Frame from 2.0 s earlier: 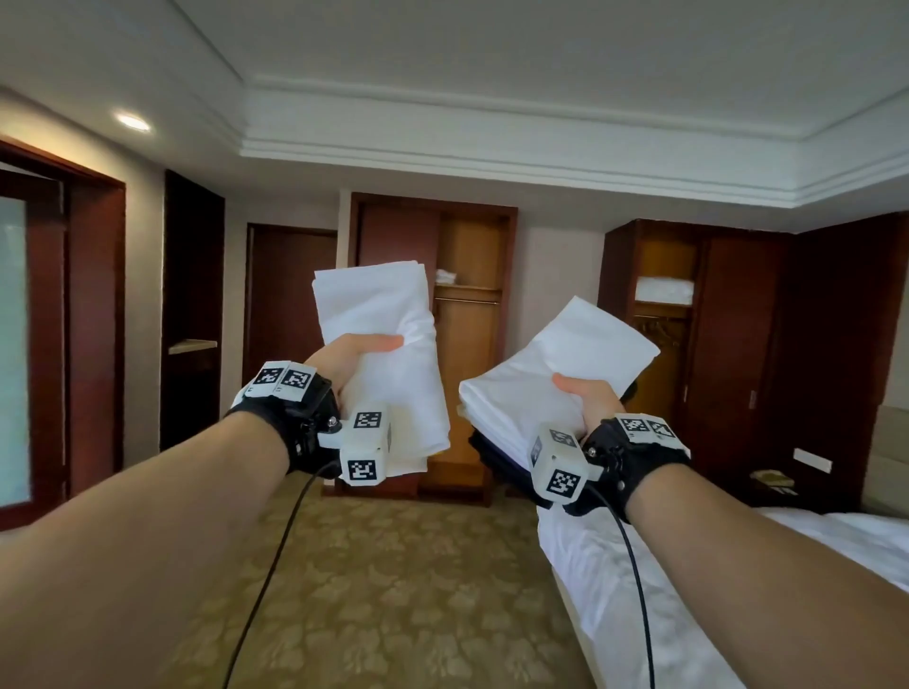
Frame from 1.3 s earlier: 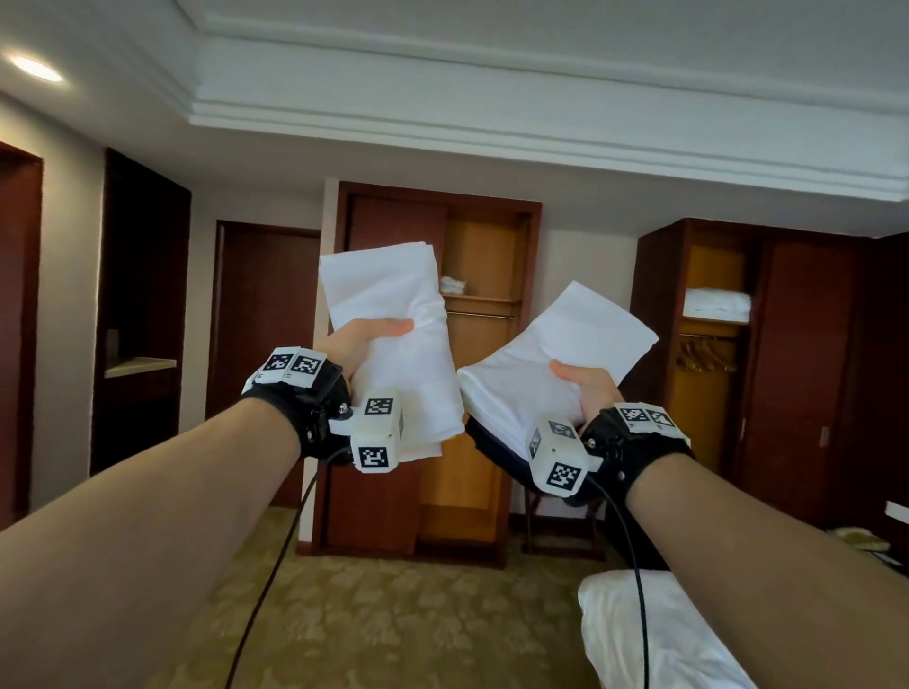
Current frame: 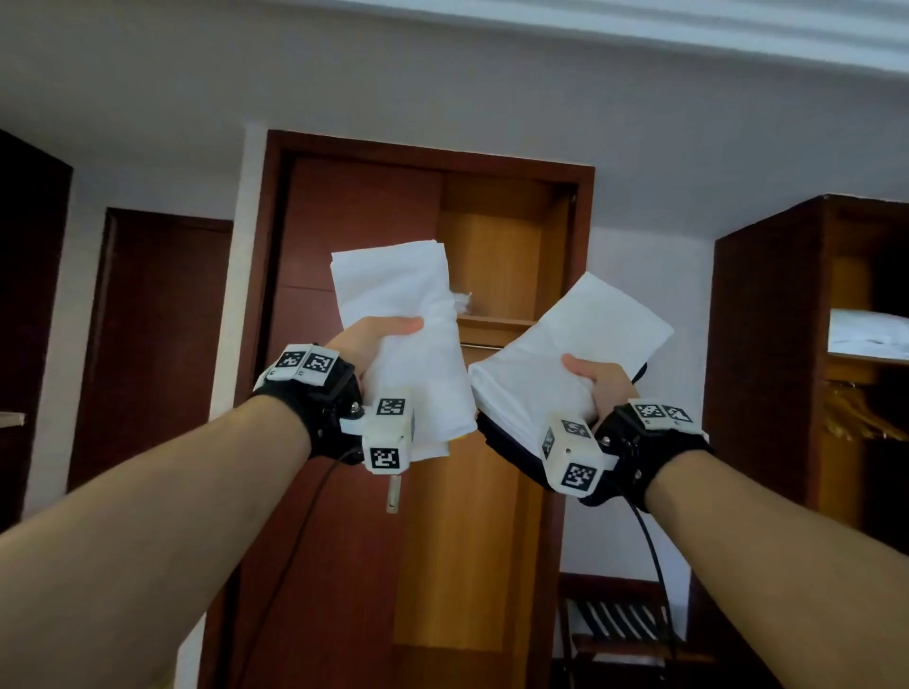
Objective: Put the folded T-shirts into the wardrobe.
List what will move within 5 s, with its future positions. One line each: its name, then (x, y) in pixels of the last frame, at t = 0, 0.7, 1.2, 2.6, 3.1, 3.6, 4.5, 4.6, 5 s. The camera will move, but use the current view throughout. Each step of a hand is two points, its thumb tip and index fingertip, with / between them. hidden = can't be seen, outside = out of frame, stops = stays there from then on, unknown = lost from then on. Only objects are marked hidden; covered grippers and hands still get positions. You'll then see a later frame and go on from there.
stack of folded white, green, yellow and grey T-shirts: (412, 348) (480, 344) (484, 331) (499, 293) (497, 295) stops
stack of folded white, navy and black T-shirts: (565, 372) (549, 351) (536, 335) hidden hidden (527, 299) stops
left hand: (427, 326)/(431, 337) (490, 332)/(493, 338) (493, 325)/(493, 327) (496, 281)/(496, 288) (480, 291)/(484, 294) (490, 287)/(483, 284) (505, 317)/(497, 288) (507, 320)/(499, 291) (520, 319)/(525, 295)
right hand: (560, 359)/(555, 363) (544, 342)/(544, 346) (533, 330)/(533, 333) unknown

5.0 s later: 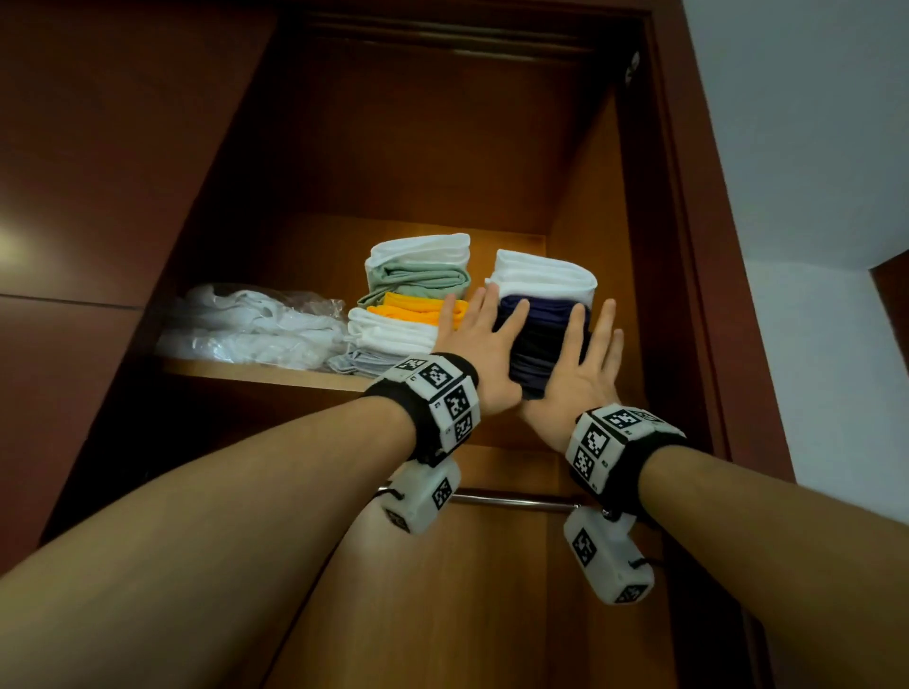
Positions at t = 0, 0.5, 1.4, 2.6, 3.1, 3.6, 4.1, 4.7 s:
stack of folded white, green, yellow and grey T-shirts: (412, 305) (412, 305) (412, 305) (463, 315) (474, 317) (477, 320) (484, 322) (489, 323)
stack of folded white, navy and black T-shirts: (541, 322) (556, 318) (570, 330) (573, 331) (573, 331) (573, 331) (558, 328) (571, 332)
left hand: (512, 382)/(523, 293) (517, 389)/(505, 305) (552, 393)/(546, 348) (438, 307)/(407, 289) (461, 318)/(416, 307) (448, 280)/(439, 291) (454, 273)/(454, 305) (470, 273)/(465, 292)
right hand: (505, 390)/(580, 303) (542, 388)/(593, 307) (547, 388)/(590, 325) (459, 373)/(508, 296) (504, 373)/(507, 306) (453, 383)/(490, 318) (519, 327)/(563, 274) (548, 347)/(595, 286)

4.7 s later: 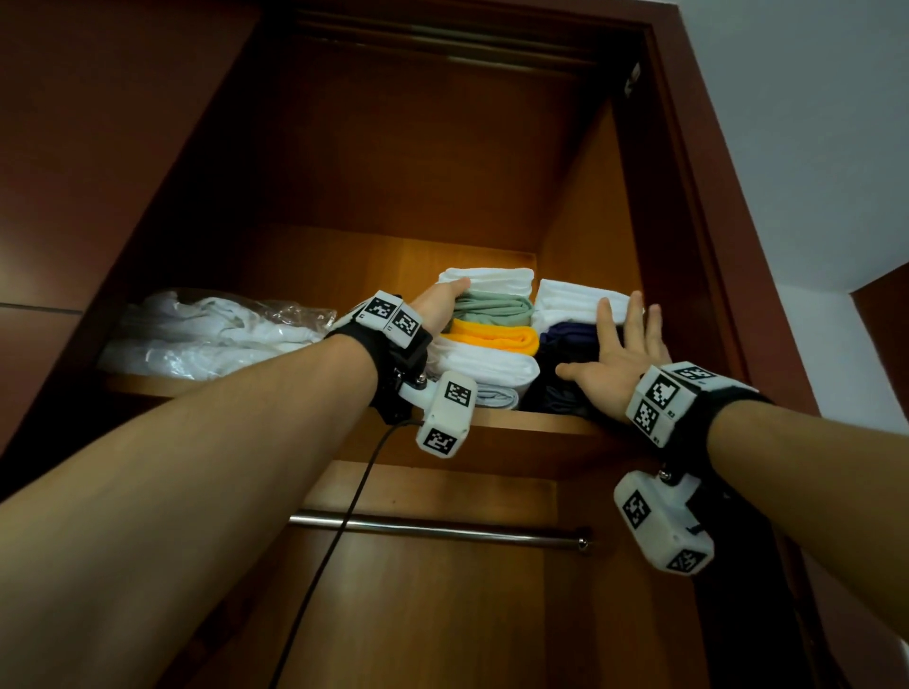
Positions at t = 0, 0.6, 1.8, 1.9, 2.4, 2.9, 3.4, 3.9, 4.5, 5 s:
stack of folded white, navy and black T-shirts: (581, 347) (588, 343) (590, 342) (588, 343) (591, 347) (592, 348) (593, 351) (593, 348) (606, 369) (606, 369)
left hand: (469, 281)/(462, 303) (487, 340)/(460, 362) (505, 336)/(475, 335) (516, 351)/(476, 356) (496, 339)/(468, 338) (485, 327)/(473, 318) (505, 335)/(496, 330) (470, 318)/(464, 325) (544, 403)/(492, 389) outside
right hand: (555, 363)/(604, 297) (563, 377)/(603, 320) (552, 371)/(604, 323) (550, 368)/(602, 325) (555, 377)/(601, 331) (547, 398)/(601, 346) (555, 408)/(602, 359) (557, 374)/(604, 338) (607, 482)/(656, 430) outside

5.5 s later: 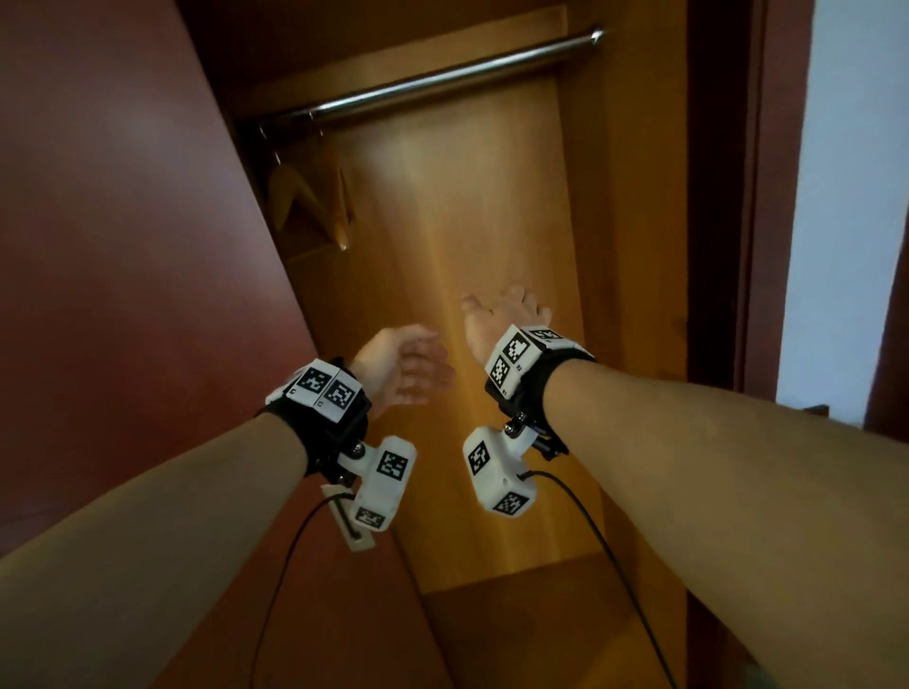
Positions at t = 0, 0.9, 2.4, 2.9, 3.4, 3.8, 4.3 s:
red-brown sliding wardrobe door: (135, 327) (166, 395) (273, 373) (314, 368) (381, 345) (403, 329) (432, 334)
left hand: (443, 333)/(447, 356) (362, 501)/(356, 503) (449, 459)/(446, 496) (492, 436)/(487, 466) (550, 426)/(532, 475) (574, 414)/(563, 453) (594, 415)/(597, 434)
right hand: (469, 292)/(509, 287) (368, 453)/(392, 444) (457, 431)/(470, 434) (494, 407)/(506, 432) (542, 386)/(567, 412) (564, 382)/(591, 397) (594, 381)/(600, 413)

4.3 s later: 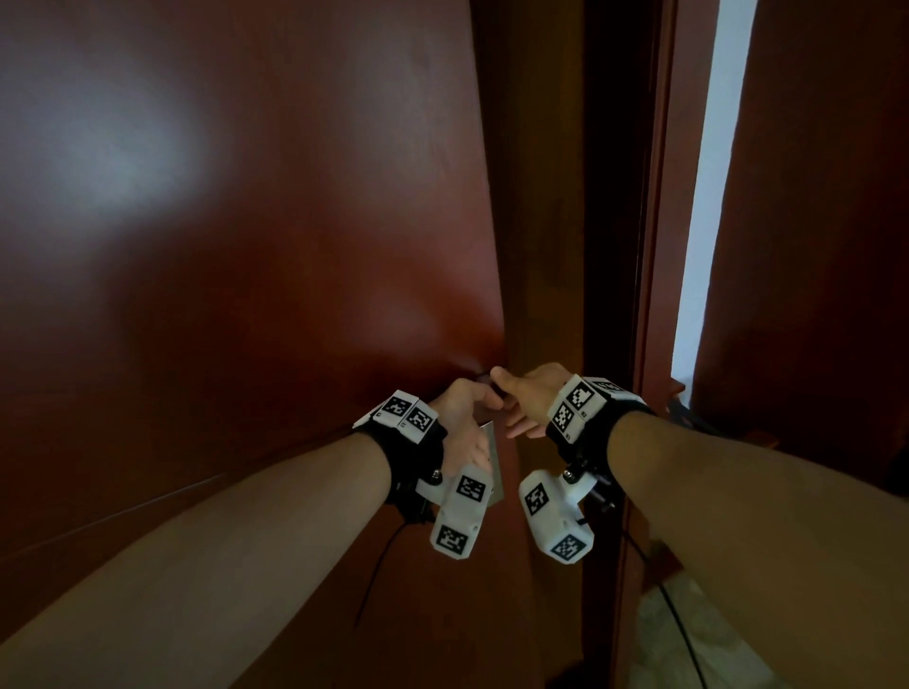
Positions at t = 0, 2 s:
red-brown sliding wardrobe door: (256, 327) (393, 297)
left hand: (501, 413)/(507, 438) (602, 360)/(593, 388)
right hand: (497, 371)/(505, 408) (586, 315)/(592, 352)

